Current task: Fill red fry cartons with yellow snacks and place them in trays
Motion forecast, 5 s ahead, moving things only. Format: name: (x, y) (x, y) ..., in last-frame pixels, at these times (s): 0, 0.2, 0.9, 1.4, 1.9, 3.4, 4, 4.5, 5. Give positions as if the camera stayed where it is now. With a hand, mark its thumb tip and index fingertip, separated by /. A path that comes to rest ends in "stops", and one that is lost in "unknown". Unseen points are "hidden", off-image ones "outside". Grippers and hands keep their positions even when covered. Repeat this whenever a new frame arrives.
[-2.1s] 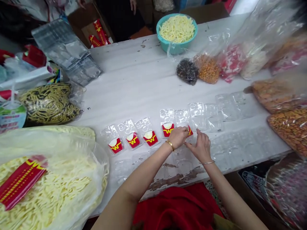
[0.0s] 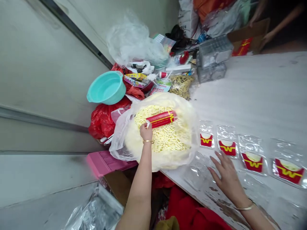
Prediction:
red fry carton: hidden hidden hidden (170, 147) (162, 142) (163, 143) (160, 141) (162, 145) (161, 143)
pinch of yellow snack sticks: hidden hidden hidden hidden hidden hidden (151, 134) (161, 145) hidden
left hand: (151, 124)/(149, 124) (151, 124)/(149, 125) (142, 129)/(145, 131) (152, 144)/(153, 143) (150, 136)/(151, 134) (148, 138)/(148, 134) (150, 134)/(148, 137) (161, 143)/(162, 145) (144, 140)/(146, 137)
right hand: (210, 169)/(209, 157) (176, 152)/(175, 142) (144, 135)/(143, 122) (166, 153)/(173, 139) (159, 148)/(163, 134) (161, 149)/(165, 136) (158, 146)/(161, 133) (161, 148)/(160, 137) (160, 148)/(163, 135)

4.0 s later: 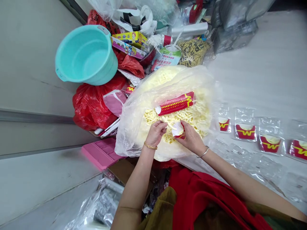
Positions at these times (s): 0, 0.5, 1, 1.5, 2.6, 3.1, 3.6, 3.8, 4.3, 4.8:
red fry carton: (178, 130) (182, 135) (180, 133) (177, 130) (192, 140) (247, 159) outside outside outside hidden
pinch of yellow snack sticks: (168, 124) (181, 136) hidden hidden hidden hidden hidden hidden hidden hidden
left hand: (168, 124)/(164, 127) (181, 134)/(182, 136) (155, 129)/(156, 126) (176, 133)/(172, 131) (193, 148)/(190, 143) (250, 160)/(252, 157) outside outside outside (234, 130)/(230, 124)
right hand: (175, 137)/(180, 121) (180, 139)/(178, 126) (178, 139)/(181, 124) (175, 137)/(177, 122) (191, 147)/(194, 132) (241, 161)/(249, 147) outside outside outside outside

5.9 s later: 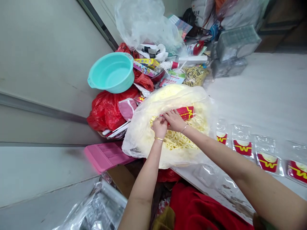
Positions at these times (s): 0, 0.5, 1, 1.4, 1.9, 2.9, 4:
red fry carton: hidden (178, 133) (190, 142) (179, 141) (183, 144) (182, 140) (187, 146)
pinch of yellow snack sticks: hidden hidden (166, 133) (176, 136) (181, 141) hidden hidden
left hand: (165, 120)/(166, 122) (169, 135)/(171, 132) (169, 133)/(167, 135) (177, 138)/(176, 138) (182, 144)/(185, 143) (174, 134)/(172, 136) (186, 143)/(186, 144)
right hand: (165, 125)/(163, 115) (175, 138)/(177, 122) (186, 149)/(193, 133) (176, 146)/(179, 133) (181, 150)/(182, 136) (179, 146)/(185, 132) (185, 150)/(185, 137)

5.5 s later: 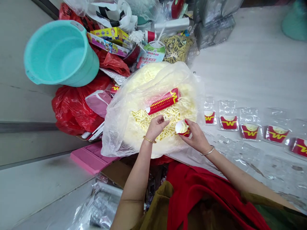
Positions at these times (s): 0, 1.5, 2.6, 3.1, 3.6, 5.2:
red fry carton: (183, 128) outside outside outside hidden hidden
left hand: (170, 121)/(167, 124) outside outside outside (183, 119)/(179, 116) (138, 115)/(139, 115)
right hand: (181, 135)/(185, 119) outside outside outside (269, 158)/(272, 145) (164, 138)/(166, 123)

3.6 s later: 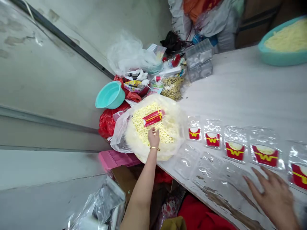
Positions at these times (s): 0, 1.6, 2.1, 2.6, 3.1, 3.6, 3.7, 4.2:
pinch of yellow snack sticks: hidden hidden (139, 133) (144, 138) (149, 143) hidden hidden hidden
pinch of yellow snack sticks: hidden hidden hidden hidden hidden (138, 128) (136, 129) (147, 138)
left hand: (159, 130)/(157, 128) (136, 127)/(137, 126) (140, 134)/(141, 133) (145, 138)/(146, 137) (147, 141)/(149, 142) (139, 130)/(139, 130) (137, 130)/(136, 132) (146, 140)/(147, 141)
right hand: (234, 176)/(238, 162) (148, 143)/(151, 133) (143, 143)/(145, 133) (148, 145)/(147, 135) (150, 147)/(149, 137) (151, 146)/(153, 135) (150, 145)/(151, 134) (148, 145)/(149, 135)

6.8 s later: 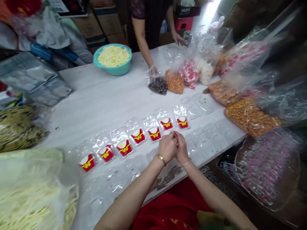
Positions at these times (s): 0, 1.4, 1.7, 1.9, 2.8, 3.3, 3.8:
left hand: (176, 141)/(176, 141) (33, 217)/(33, 214) outside outside outside outside outside

